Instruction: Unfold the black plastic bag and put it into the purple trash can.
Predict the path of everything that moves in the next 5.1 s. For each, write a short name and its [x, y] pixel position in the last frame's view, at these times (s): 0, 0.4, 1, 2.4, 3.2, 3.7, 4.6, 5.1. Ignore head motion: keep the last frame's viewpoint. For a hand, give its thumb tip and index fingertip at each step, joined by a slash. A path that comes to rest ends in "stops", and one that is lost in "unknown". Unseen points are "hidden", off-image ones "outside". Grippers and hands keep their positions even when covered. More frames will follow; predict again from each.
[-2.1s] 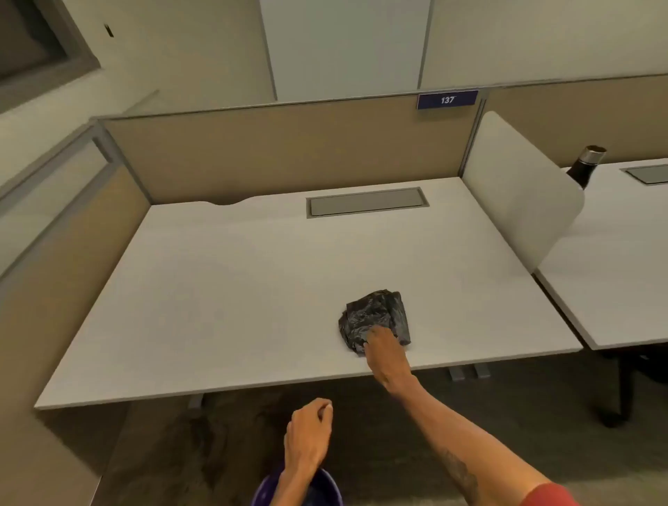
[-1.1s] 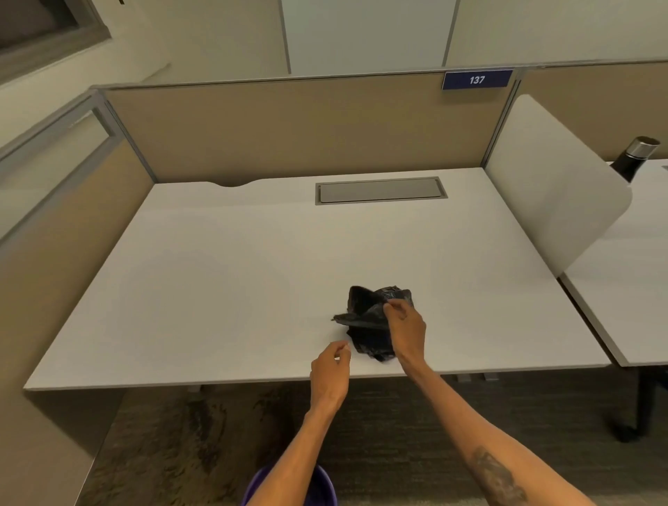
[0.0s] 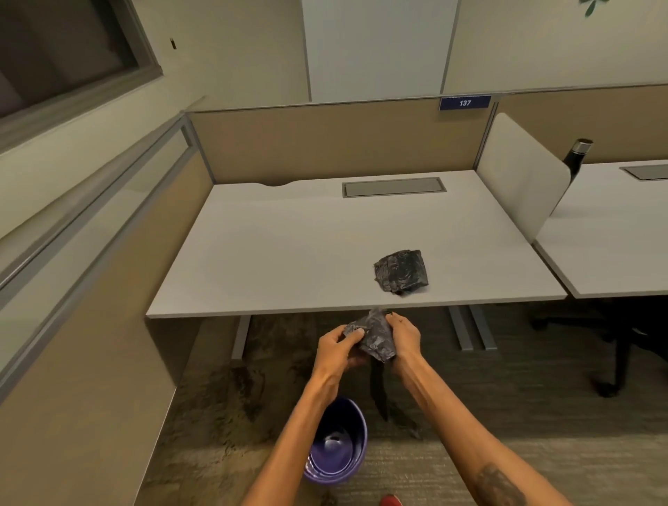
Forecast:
black plastic bag: [374, 338] [349, 387] [366, 379] [328, 400] [313, 396] [324, 394] [330, 428] [329, 420]
left hand: [362, 335]/[365, 332] [340, 355]/[345, 364] [331, 412]/[337, 402] [311, 381]/[312, 371] [247, 400]/[249, 389] [280, 404]/[274, 396] [278, 453]/[284, 430] [295, 451]/[302, 423]
right hand: [384, 321]/[378, 319] [343, 369]/[340, 375] [403, 309]/[401, 317] [355, 361]/[350, 354] [360, 369]/[363, 343] [364, 376]/[368, 370] [367, 413]/[369, 404] [370, 426]/[363, 414]

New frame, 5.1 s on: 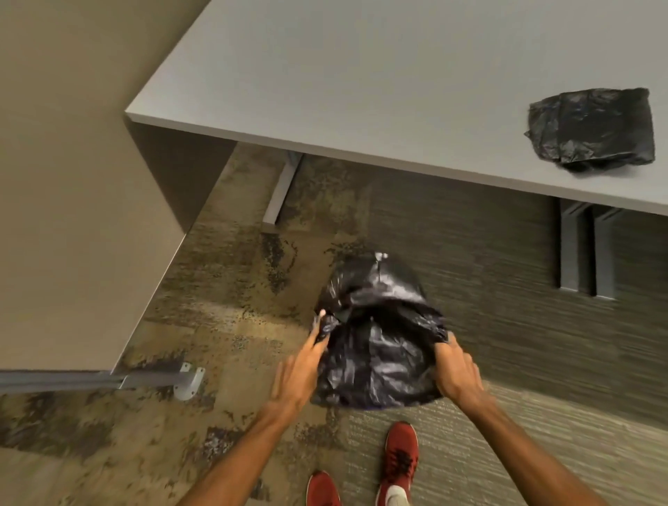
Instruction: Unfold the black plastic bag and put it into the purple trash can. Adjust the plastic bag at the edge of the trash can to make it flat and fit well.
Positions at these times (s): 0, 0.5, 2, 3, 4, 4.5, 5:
black plastic bag: [378, 339] [374, 333] [365, 350] [365, 362] [363, 360] [358, 352] [361, 347]
left hand: [318, 362]/[335, 329] [299, 350]/[304, 325] [307, 367]/[310, 328] [314, 397]/[307, 356] [319, 385]/[307, 345] [309, 348]/[304, 334] [324, 314]/[318, 305]
right hand: [439, 365]/[429, 343] [445, 350]/[440, 330] [428, 360]/[422, 348] [418, 377]/[428, 367] [416, 356]/[419, 357] [411, 339]/[409, 341] [403, 329]/[407, 316]

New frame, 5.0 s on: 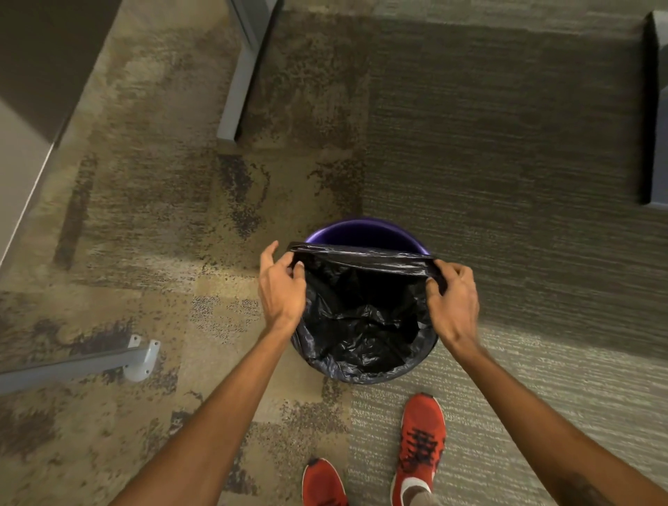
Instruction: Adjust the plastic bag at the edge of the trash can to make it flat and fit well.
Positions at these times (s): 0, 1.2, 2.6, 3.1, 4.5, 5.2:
black plastic bag: [364, 313] [368, 304] [368, 300] [367, 300] [367, 302] [354, 300]
left hand: [300, 264]/[291, 250] [322, 258]/[316, 240] [305, 227]/[312, 242] [290, 262]/[296, 268] [289, 315]/[298, 312] [288, 341]/[268, 322]
right hand: [432, 280]/[437, 260] [388, 237]/[381, 228] [392, 224]/[388, 229] [422, 241]/[416, 252] [443, 277]/[429, 279] [423, 321]/[428, 301]

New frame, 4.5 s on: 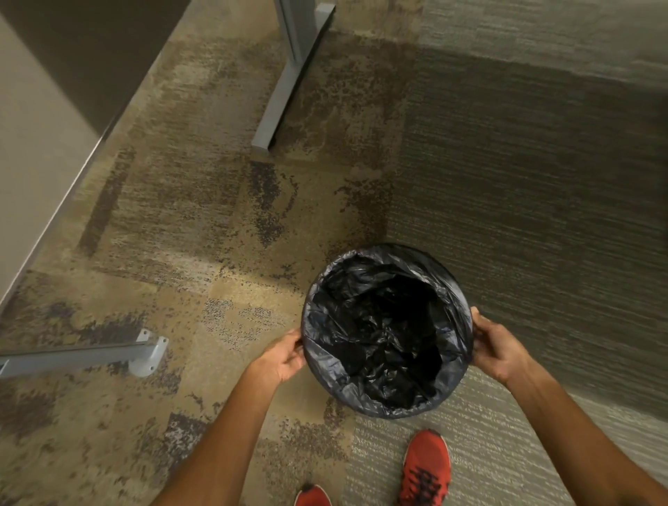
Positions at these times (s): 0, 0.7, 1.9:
black plastic bag: [387, 330] [376, 327] [241, 243]
purple trash can: [387, 331] [376, 327] [241, 244]
left hand: [306, 332]/[315, 330] [303, 361]/[284, 338] [177, 273]/[168, 256]
right hand: [469, 314]/[454, 313] [447, 359]/[453, 337] [297, 265]/[306, 252]

